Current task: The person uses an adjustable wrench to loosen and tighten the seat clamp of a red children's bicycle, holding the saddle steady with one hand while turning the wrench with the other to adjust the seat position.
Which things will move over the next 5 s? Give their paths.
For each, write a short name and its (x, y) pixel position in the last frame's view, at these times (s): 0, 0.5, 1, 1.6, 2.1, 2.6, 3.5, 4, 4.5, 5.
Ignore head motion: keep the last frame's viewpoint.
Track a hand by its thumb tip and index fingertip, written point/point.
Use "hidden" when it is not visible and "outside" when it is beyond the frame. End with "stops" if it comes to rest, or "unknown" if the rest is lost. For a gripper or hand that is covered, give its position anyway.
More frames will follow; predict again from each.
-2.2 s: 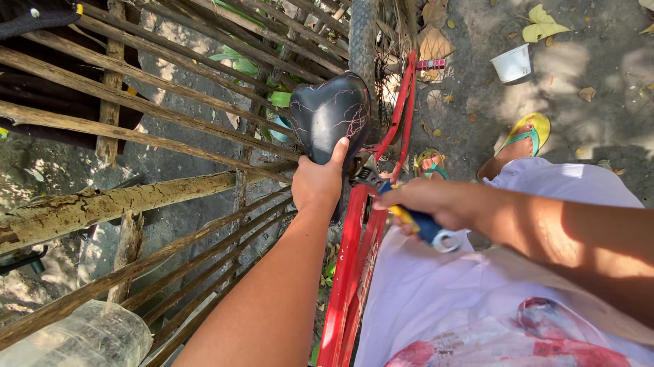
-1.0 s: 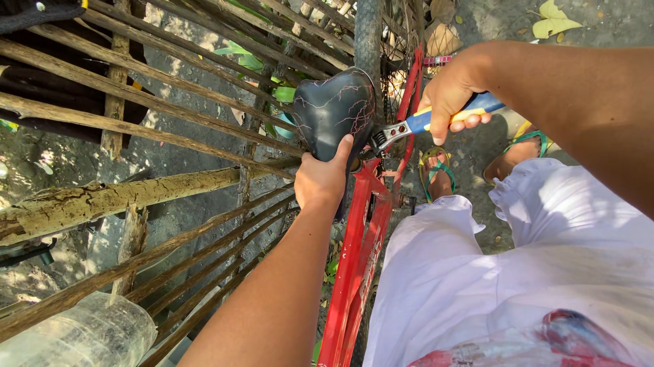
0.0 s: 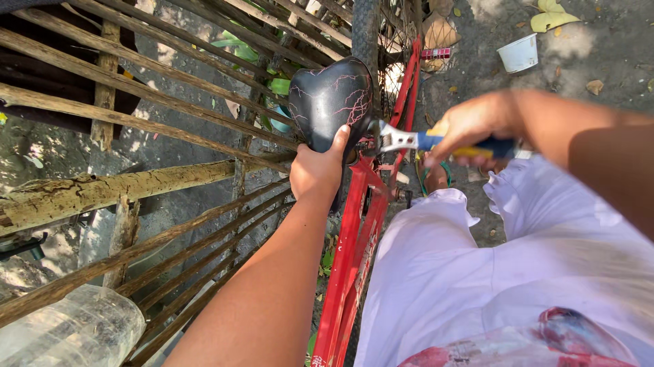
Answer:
adjustable wrench with blue and yellow handle: (450, 144) (421, 130) (388, 209) (440, 111) (425, 140) (409, 184) (419, 133) (403, 202) (437, 83) (418, 132)
right hand: (431, 165)/(446, 162) (407, 159)/(415, 152) (365, 215)/(374, 221) (441, 138)/(449, 126) (413, 165)/(428, 155) (384, 198)/(405, 199) (413, 156)/(427, 147) (385, 212)/(399, 217) (448, 107)/(456, 94) (415, 157)/(425, 148)

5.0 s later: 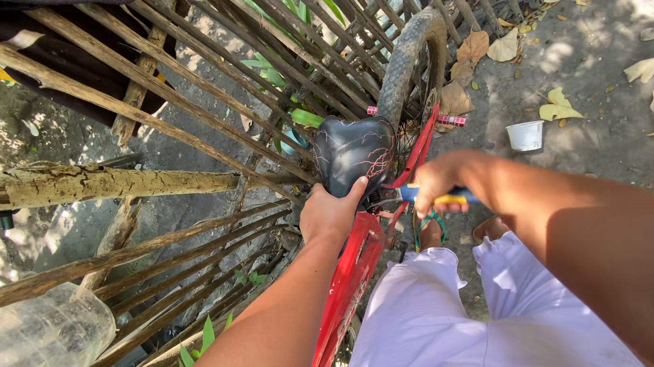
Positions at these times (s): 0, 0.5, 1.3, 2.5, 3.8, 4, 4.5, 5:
adjustable wrench with blue and yellow handle: (427, 195) (375, 263) (479, 205) (412, 148) (362, 146) (361, 138) (334, 128) (340, 144)
black bicycle saddle with pink lightning pattern: (354, 154) (353, 154) (335, 152) (335, 152) (348, 180) (346, 176) (338, 172) (349, 175)
left hand: (365, 181)/(325, 192) (363, 179)/(324, 191) (285, 155)/(292, 175) (288, 157)/(262, 161) (318, 203)/(327, 225) (316, 196)/(323, 221) (304, 174)/(305, 196) (320, 189)/(318, 202)
right hand: (421, 217)/(432, 211) (354, 259)/(364, 263) (449, 220)/(471, 227) (398, 173)/(418, 167) (348, 151)/(376, 174) (345, 145)/(373, 168) (320, 158)/(348, 154) (337, 172)/(360, 168)

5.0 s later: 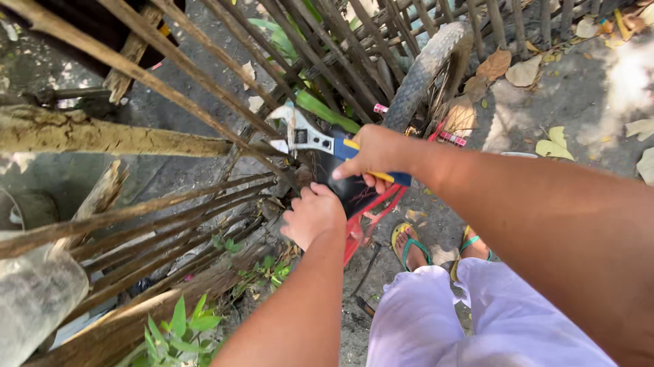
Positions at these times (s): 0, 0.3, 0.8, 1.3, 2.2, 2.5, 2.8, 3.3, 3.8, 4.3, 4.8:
adjustable wrench with blue and yellow handle: (345, 151) (344, 157) (330, 170) (335, 183) (354, 205) (350, 203) (346, 196) (345, 201) (358, 211) (354, 206) (344, 179)
black bicycle saddle with pink lightning pattern: (347, 183) (348, 187) (341, 153) (338, 156) (345, 167) (339, 160) (343, 159) (339, 165) (347, 174) (345, 171) (354, 153)
left hand: (316, 186)/(310, 195) (318, 190)/(315, 200) (302, 181)/(300, 185) (329, 171)/(300, 191) (354, 195)/(323, 218) (343, 184)/(317, 210) (338, 180)/(310, 206) (340, 183)/(313, 207) (354, 200)/(322, 221) (350, 191)/(320, 214) (340, 165)/(312, 191)
right hand: (336, 178)/(359, 178) (344, 184)/(366, 183) (325, 161)/(342, 175) (325, 166)/(324, 145) (341, 172)/(336, 133) (323, 154)/(332, 119) (316, 137)/(346, 130) (320, 135)/(349, 143) (333, 150)/(360, 159) (325, 141)/(357, 147) (356, 164)/(379, 162)

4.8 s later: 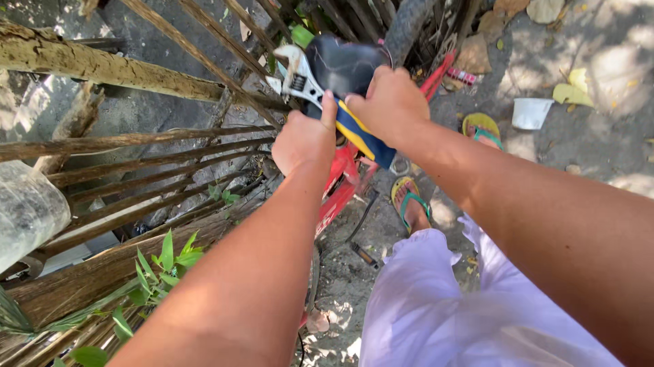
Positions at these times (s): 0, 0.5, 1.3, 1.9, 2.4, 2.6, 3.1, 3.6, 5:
adjustable wrench with blue and yellow handle: (335, 110) (405, 79) (420, 134) (417, 123) (402, 136) (396, 149) (356, 185) (439, 128) (309, 192)
left hand: (331, 95)/(303, 129) (338, 89)/(299, 119) (351, 126)/(305, 123) stops
right hand: (346, 87)/(372, 88) (396, 69)/(404, 93) (398, 142)/(439, 144) (391, 128)/(424, 130) (383, 137)/(421, 149) (378, 149)/(407, 168) (341, 208)/(355, 199) (450, 155)/(450, 135) (287, 202)/(281, 187)

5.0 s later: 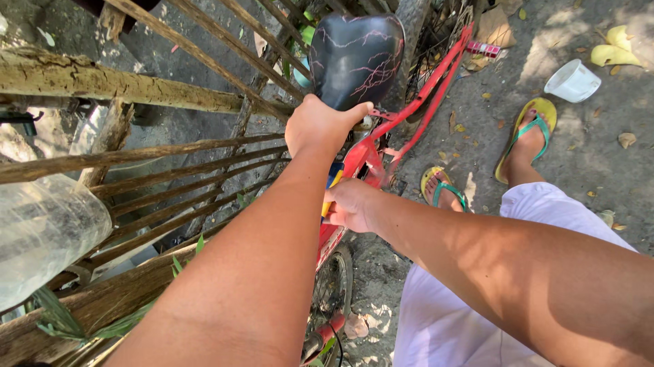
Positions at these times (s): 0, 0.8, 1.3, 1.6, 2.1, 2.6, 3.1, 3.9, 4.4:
adjustable wrench with blue and yellow handle: (332, 183) (465, 125) (428, 87) (428, 129) (370, 186) (333, 181) (454, 168) (411, 93) (420, 148)
right hand: (310, 195)/(303, 181) (467, 155)/(487, 142) (431, 113)/(438, 101) (416, 155)/(428, 146) (365, 182)/(362, 191) (320, 176)/(314, 185) (441, 184)/(439, 180) (420, 113)/(431, 101) (396, 158)/(401, 152)

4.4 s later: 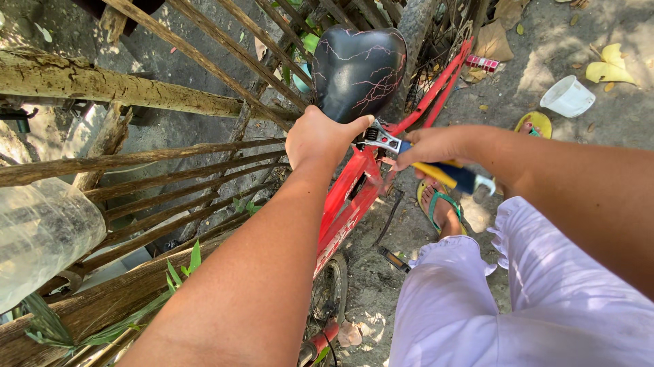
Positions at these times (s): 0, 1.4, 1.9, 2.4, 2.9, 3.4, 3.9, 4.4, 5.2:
adjustable wrench with blue and yellow handle: (419, 159) (426, 188) (444, 121) (435, 115) (419, 149) (345, 199) (338, 201) (455, 123) (415, 161)
right hand: (395, 168)/(399, 162) (398, 185)/(408, 181) (434, 142)/(437, 134) (433, 136)/(434, 129) (397, 162)/(400, 156) (341, 188)/(334, 186) (331, 180)/(328, 190) (438, 144)/(447, 135) (386, 175)/(396, 172)

